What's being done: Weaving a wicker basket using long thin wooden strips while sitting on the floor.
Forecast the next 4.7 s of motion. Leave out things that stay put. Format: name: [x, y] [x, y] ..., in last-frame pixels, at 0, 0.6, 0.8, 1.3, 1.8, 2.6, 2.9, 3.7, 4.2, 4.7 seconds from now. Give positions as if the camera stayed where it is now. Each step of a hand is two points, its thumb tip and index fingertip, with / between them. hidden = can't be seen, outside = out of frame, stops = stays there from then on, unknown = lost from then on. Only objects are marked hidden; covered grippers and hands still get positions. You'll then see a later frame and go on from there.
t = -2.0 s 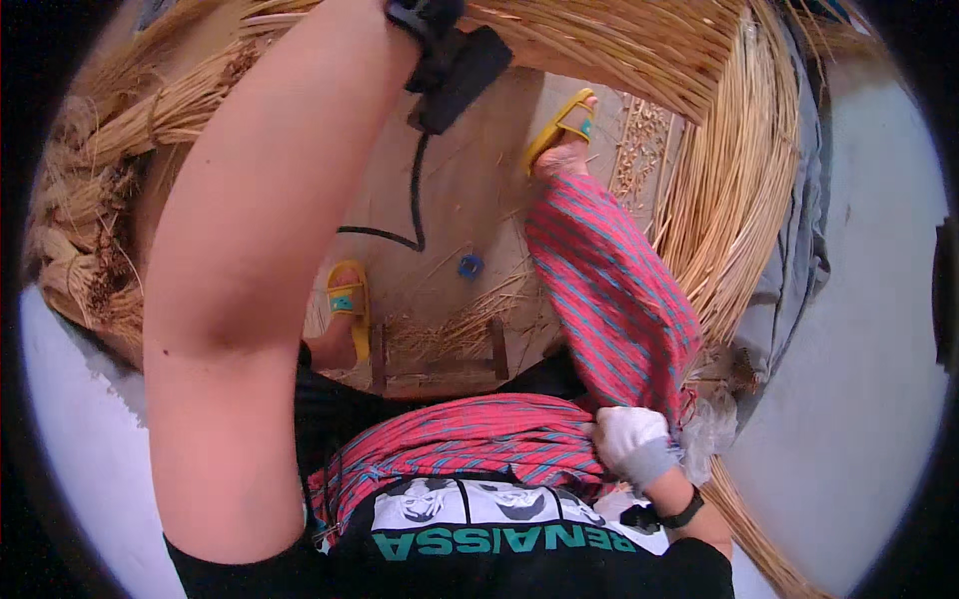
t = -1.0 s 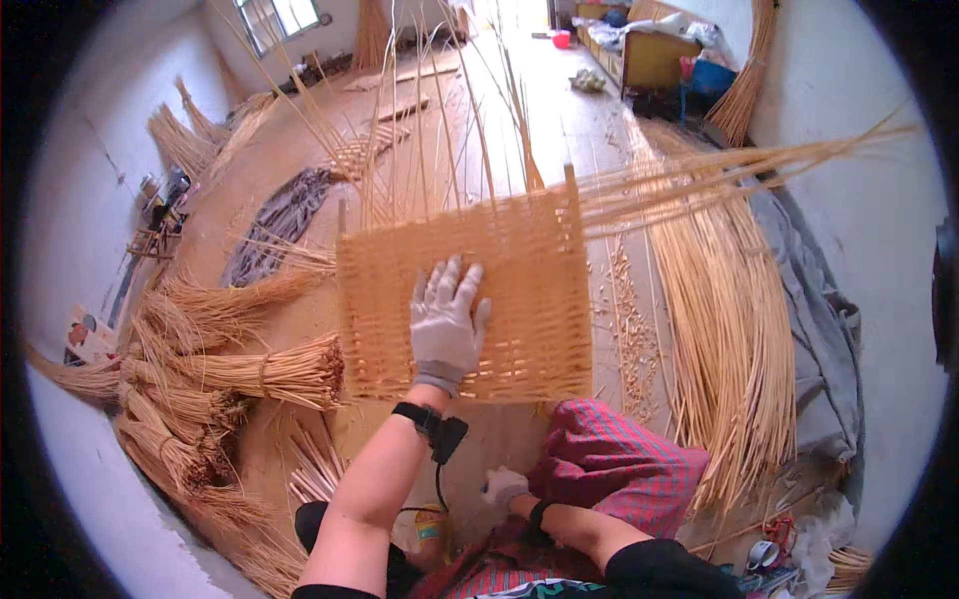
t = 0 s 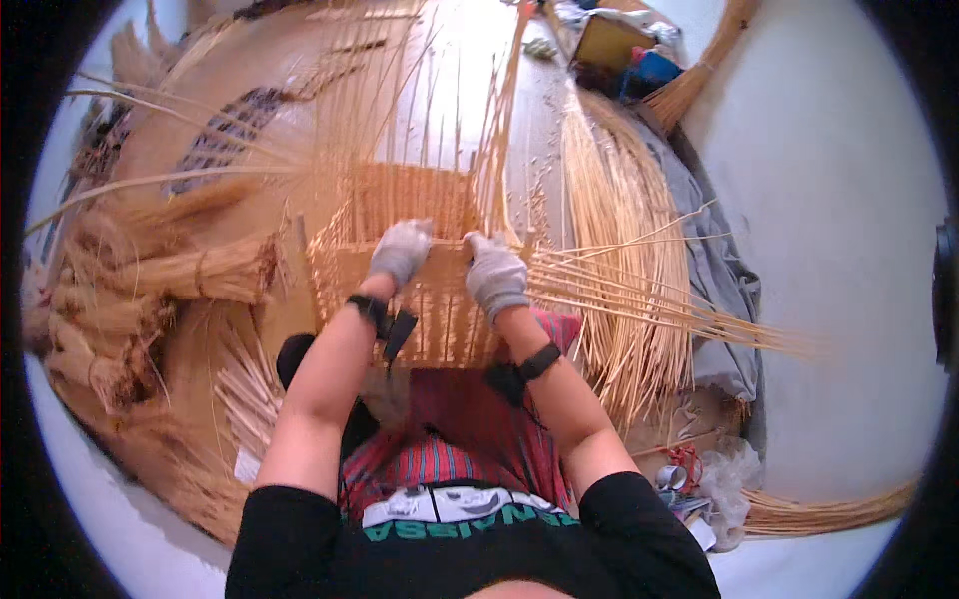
wicker basket: [420, 270] [411, 273] [411, 273] [411, 273] [411, 273] [417, 265] [412, 263] [477, 276] [452, 282] [415, 248]
blue tape measure: hidden hidden hidden [568, 231] [559, 234] [538, 356] [540, 399] [483, 380] [478, 375] [479, 402]
left hand: [427, 230]/[424, 231] [439, 396]/[444, 388] [430, 390]/[438, 382] [291, 212]/[291, 219] [291, 221]/[294, 211] [449, 262]/[456, 237] [502, 266]/[510, 238] [394, 269]/[389, 228] [414, 341]/[398, 311] [289, 236]/[283, 242]
right hand: [473, 265]/[473, 240] [425, 404]/[432, 365] [419, 398]/[422, 354] [553, 231]/[566, 226] [547, 230]/[562, 229] [552, 328]/[543, 337] [554, 378]/[536, 381] [511, 359]/[485, 368] [499, 353]/[475, 364] [501, 376]/[478, 389]

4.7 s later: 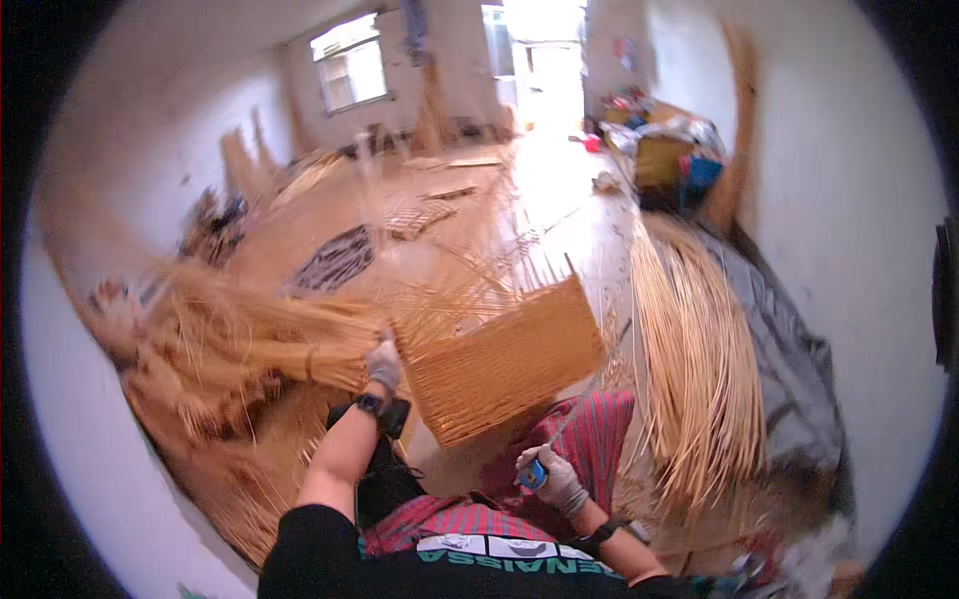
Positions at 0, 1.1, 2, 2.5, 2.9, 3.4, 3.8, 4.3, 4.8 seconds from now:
wicker basket: [494, 359] [432, 404] [475, 391] [479, 383] [482, 378] [481, 377] [480, 372] [487, 383] [476, 384]
blue tape measure: [532, 475] [437, 314] [558, 334] [546, 305] [549, 309] [556, 311] [552, 307] [548, 324] [546, 325]
left hand: [389, 333]/[385, 340] [303, 429]/[316, 437] [370, 338]/[366, 360] [387, 339]/[374, 366] [389, 337]/[373, 359] [382, 342]/[373, 368] [384, 336]/[371, 361] [419, 333]/[403, 329] [528, 321]/[526, 315]
right hand: [548, 445]/[527, 456] [432, 292]/[435, 302] [561, 310]/[565, 320] [546, 285]/[548, 294] [551, 290]/[545, 299] [560, 293]/[549, 304] [555, 289]/[546, 298] [550, 300]/[544, 305] [550, 304]/[543, 310]

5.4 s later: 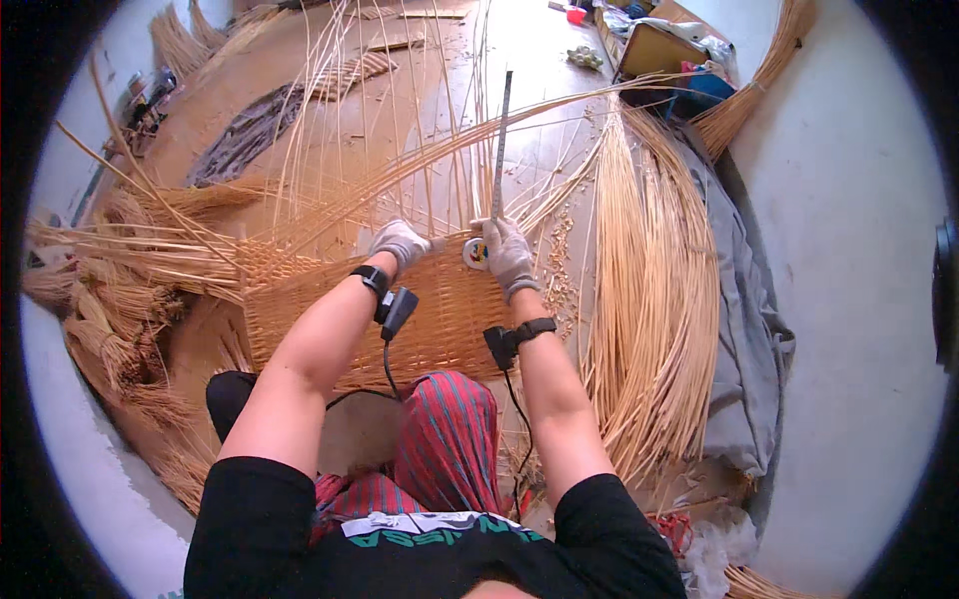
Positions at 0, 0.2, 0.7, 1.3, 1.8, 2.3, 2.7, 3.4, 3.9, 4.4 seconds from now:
wicker basket: [375, 311] [368, 314] [376, 322] [381, 310] [382, 313] [377, 319] [372, 310] [392, 313] [395, 352] [384, 359]
blue tape measure: [477, 255] [475, 248] [482, 254] [568, 343] [629, 409] [440, 362] [425, 377] [414, 388] [413, 430] [393, 357]
left hand: [442, 242]/[407, 239] [437, 241]/[403, 233] [331, 387]/[346, 359] [312, 390]/[321, 346] [298, 374]/[256, 343] [239, 376]/[276, 359] [245, 367]/[278, 346] [276, 350]/[279, 339] [303, 381]/[269, 349] [216, 351]/[211, 337]
right hand: [488, 224]/[479, 226] [483, 224]/[477, 225] [491, 231]/[482, 228] [598, 435]/[598, 424] [656, 389]/[635, 387] [454, 326]/[440, 338] [443, 344]/[434, 345] [421, 361]/[415, 359] [400, 423]/[401, 416] [373, 344]/[401, 356]

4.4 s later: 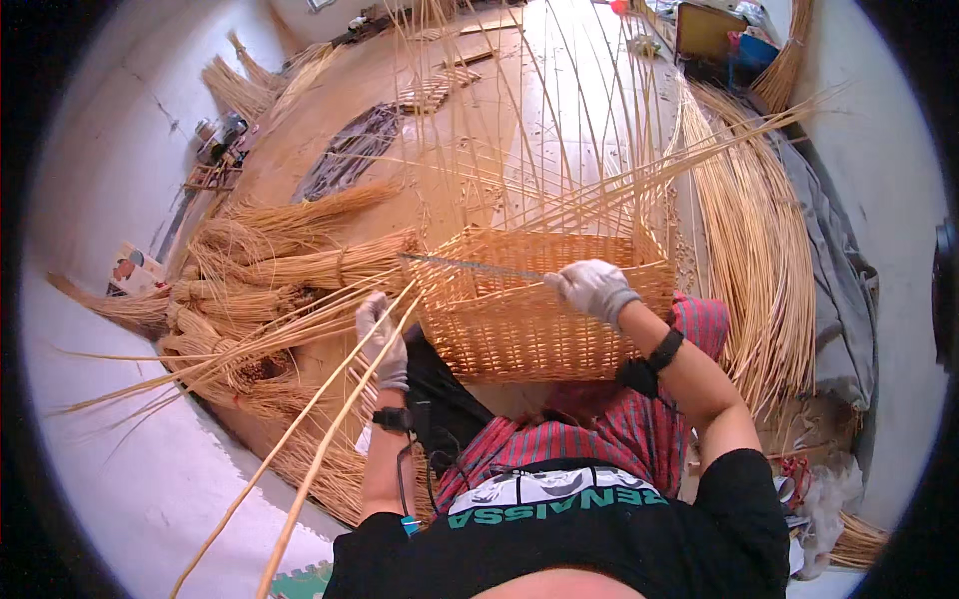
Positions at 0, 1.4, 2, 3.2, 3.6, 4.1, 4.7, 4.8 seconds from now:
blue tape measure: [566, 286] [698, 235] [696, 233] [615, 410] hidden hidden hidden hidden
long thin wicker strip: hidden hidden hidden [586, 226] [597, 286] [621, 271] [630, 292] [605, 287]
left hand: [387, 309]/[383, 296] [392, 267]/[396, 255] [390, 260]/[391, 249] [430, 331]/[415, 324] [438, 327]/[420, 315] [474, 306]/[467, 303] [475, 304]/[465, 303] [466, 296]/[459, 297]
right hand: [549, 278]/[567, 292] [687, 230]/[695, 235] [685, 229]/[693, 228] [506, 282]/[489, 282] [528, 310]/[503, 303] [546, 281]/[565, 279] [553, 291]/[561, 288] [547, 290]/[551, 283]

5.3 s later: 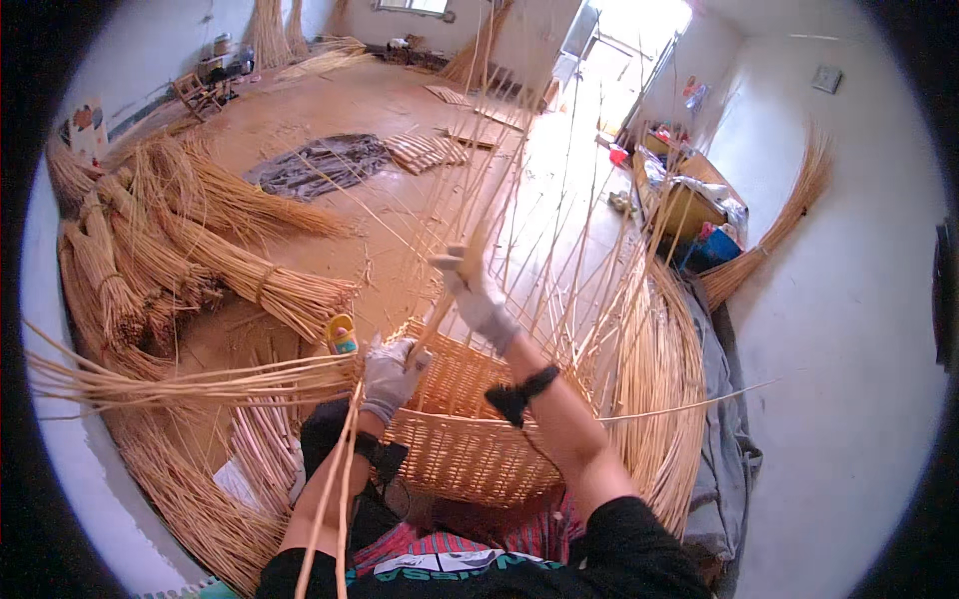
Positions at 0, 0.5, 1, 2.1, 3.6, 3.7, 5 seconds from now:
long thin wicker strip: [477, 247] [439, 339] [490, 434] [558, 441] [584, 449] [588, 451] [637, 441]
left hand: [427, 359]/[413, 345] [400, 398]/[389, 383] [405, 407]/[396, 400] [443, 410]/[440, 396] [514, 425]/[501, 436] [514, 429]/[503, 436] [575, 423]/[564, 422]
right hand: [450, 277]/[452, 266] [433, 366]/[424, 354] [454, 464]/[453, 453] [538, 435]/[538, 433] [592, 421]/[604, 407] [604, 437]/[611, 428] [637, 440]/[631, 437]

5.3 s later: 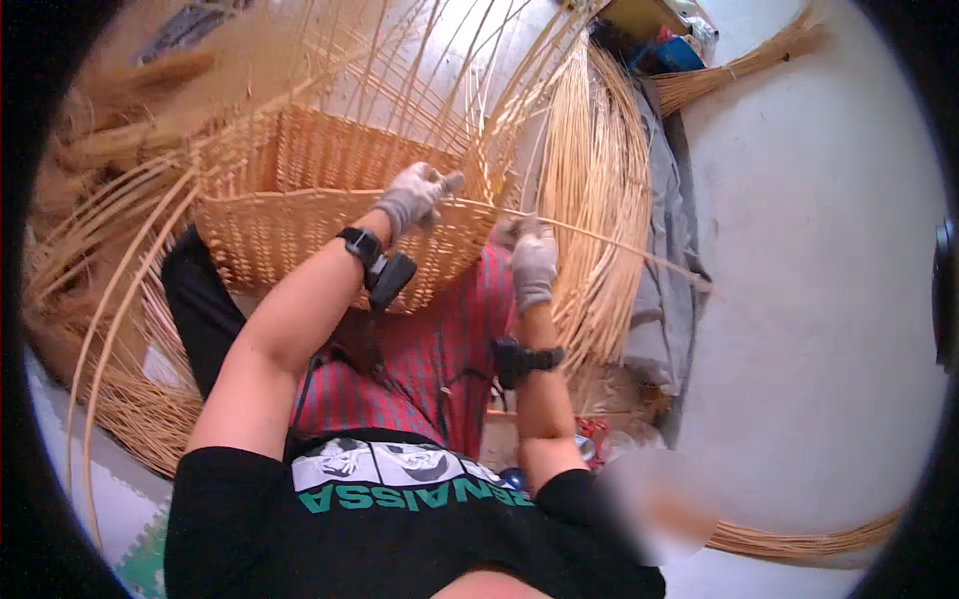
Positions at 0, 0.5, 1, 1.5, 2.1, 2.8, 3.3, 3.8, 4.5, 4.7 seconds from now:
long thin wicker strip: [547, 222] [522, 190] stops
long thin wicker strip: hidden hidden [124, 349] [268, 224] [423, 160] [232, 42] [278, 4] [385, 89] [367, 61] [338, 84]
left hand: [463, 181]/[443, 183] [148, 229]/[149, 222] [147, 255]/[155, 244] [134, 161]/[147, 136] [237, 202]/[206, 195] [243, 185]/[223, 192] [219, 200]/[216, 195] [294, 196]/[291, 205] [294, 196]/[285, 204] [299, 182]/[284, 185]
right hand: [528, 214]/[529, 213] [395, 210]/[424, 174] [126, 378]/[115, 357] [246, 207]/[258, 217] [348, 170]/[348, 170] [230, 63]/[228, 39] [266, 34]/[271, 21] [350, 138]/[345, 131] [333, 89]/[323, 96] [330, 119]/[316, 147]

